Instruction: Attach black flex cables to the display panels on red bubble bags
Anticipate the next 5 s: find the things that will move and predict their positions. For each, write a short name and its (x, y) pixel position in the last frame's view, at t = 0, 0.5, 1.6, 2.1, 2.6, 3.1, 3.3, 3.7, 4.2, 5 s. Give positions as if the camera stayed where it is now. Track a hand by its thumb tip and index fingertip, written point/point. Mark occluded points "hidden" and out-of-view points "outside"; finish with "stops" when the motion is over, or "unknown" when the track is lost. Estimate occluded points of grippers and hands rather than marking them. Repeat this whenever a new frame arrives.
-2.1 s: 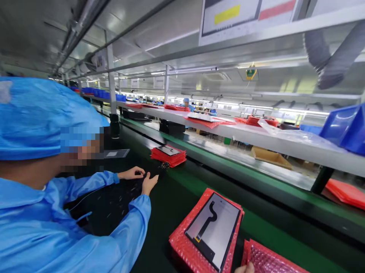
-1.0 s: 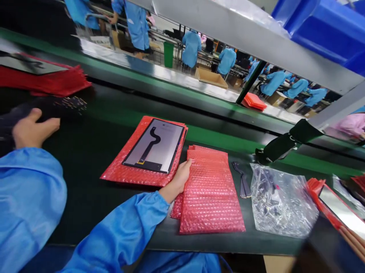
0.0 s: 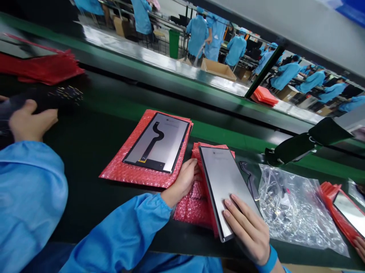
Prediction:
silver display panel: (226, 190) (221, 180) (215, 180) stops
black flex cable: hidden hidden (251, 178) (253, 178) (258, 180) (241, 170) (220, 161) (216, 175) (210, 181) (211, 183)
left hand: (198, 160)/(201, 162) (197, 159)/(193, 149) (200, 169)/(195, 150) (201, 169)/(200, 154) (207, 176)/(207, 165) (200, 208)/(201, 208) (201, 212)/(202, 209) (200, 210)/(204, 210) (199, 214)/(205, 212) (201, 216)/(204, 216)
right hand: (234, 222)/(223, 213) (226, 211)/(214, 199) (254, 185)/(257, 189) (255, 186)/(259, 195) (261, 184)/(260, 192) (241, 179)/(246, 164) (218, 179)/(227, 156) (213, 192)/(218, 167) (210, 200)/(209, 178) (209, 205)/(209, 173)

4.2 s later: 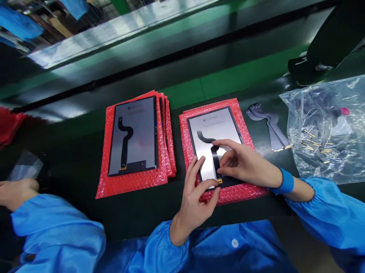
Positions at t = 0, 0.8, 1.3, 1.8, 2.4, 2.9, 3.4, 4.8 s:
black flex cable: (214, 150) (216, 153) (216, 152) (215, 152) (215, 153) (215, 153) (213, 156) (211, 157)
left hand: (214, 187)/(219, 184) (216, 188)/(218, 188) (218, 189)/(219, 188) (218, 189)/(219, 188) (218, 189)/(219, 187) (219, 189)/(219, 186) (220, 189)/(216, 179) (216, 193)/(218, 191)
right hand: (219, 172)/(211, 147) (220, 176)/(209, 142) (221, 176)/(209, 140) (222, 177)/(207, 143) (222, 176)/(208, 142) stops

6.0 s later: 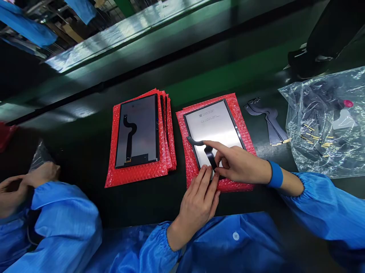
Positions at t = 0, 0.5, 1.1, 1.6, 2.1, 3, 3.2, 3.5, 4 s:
red bubble bag: (217, 143) (217, 143) (219, 152) (134, 143) (124, 143) stops
silver display panel: (214, 139) (214, 139) (216, 145) (133, 132) (127, 135) stops
black flex cable: (208, 149) (209, 147) (209, 144) (126, 130) (122, 133) stops
red bubble bag: hidden hidden hidden (215, 150) (215, 150) (213, 140) stops
black flex cable: hidden hidden hidden hidden hidden (264, 114) (269, 110) (274, 105) (237, 114)
left hand: (216, 191)/(218, 175) (194, 168)/(190, 167) (200, 159)/(189, 144) (117, 146)/(92, 133) (106, 151)/(96, 144) (217, 178)/(219, 170) (215, 173)/(218, 173) (210, 166)/(217, 165) (207, 167)/(214, 166)
right hand: (217, 170)/(201, 143) (217, 145)/(213, 129) (225, 129)/(225, 119) (225, 128)/(222, 120) (228, 127)/(225, 121) (264, 120)/(277, 128) (268, 115)/(281, 124) (267, 105)/(273, 114) (233, 125)/(236, 131)

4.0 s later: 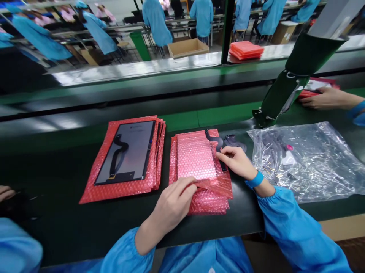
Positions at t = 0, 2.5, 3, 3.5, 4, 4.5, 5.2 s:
red bubble bag: (198, 164) (194, 134) (194, 134) (194, 172) (198, 182) (196, 173) (205, 180)
silver display panel: (195, 159) hidden hidden (192, 182) (198, 212) (171, 264) (181, 180)
black flex cable: (219, 146) (203, 133) (207, 133) (221, 145) (219, 142) (221, 142) (218, 143)
right hand: (215, 154)/(218, 160) (201, 147)/(207, 152) (205, 145)/(208, 151) (207, 149)/(208, 157) (214, 154)/(214, 156) (216, 149)/(217, 155) (215, 148)/(214, 154)

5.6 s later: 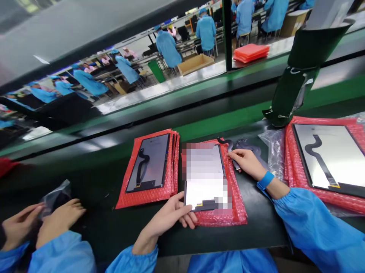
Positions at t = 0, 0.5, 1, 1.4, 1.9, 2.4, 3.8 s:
silver display panel: (205, 177) (212, 179) (215, 179) stops
black flex cable: (230, 149) (231, 150) (213, 173) (215, 176) (212, 179) (211, 182) (208, 181)
left hand: (196, 204)/(195, 197) (193, 196)/(192, 201) (203, 212)/(206, 209) (205, 215)/(207, 212) (206, 215)/(208, 213) (204, 219)/(208, 213) (211, 241)/(209, 215)
right hand: (227, 155)/(227, 160) (223, 159)/(231, 165) (202, 195)/(213, 199) (206, 196)/(216, 204) (207, 198)/(216, 204) (206, 202)/(216, 209) (206, 207)/(215, 213)

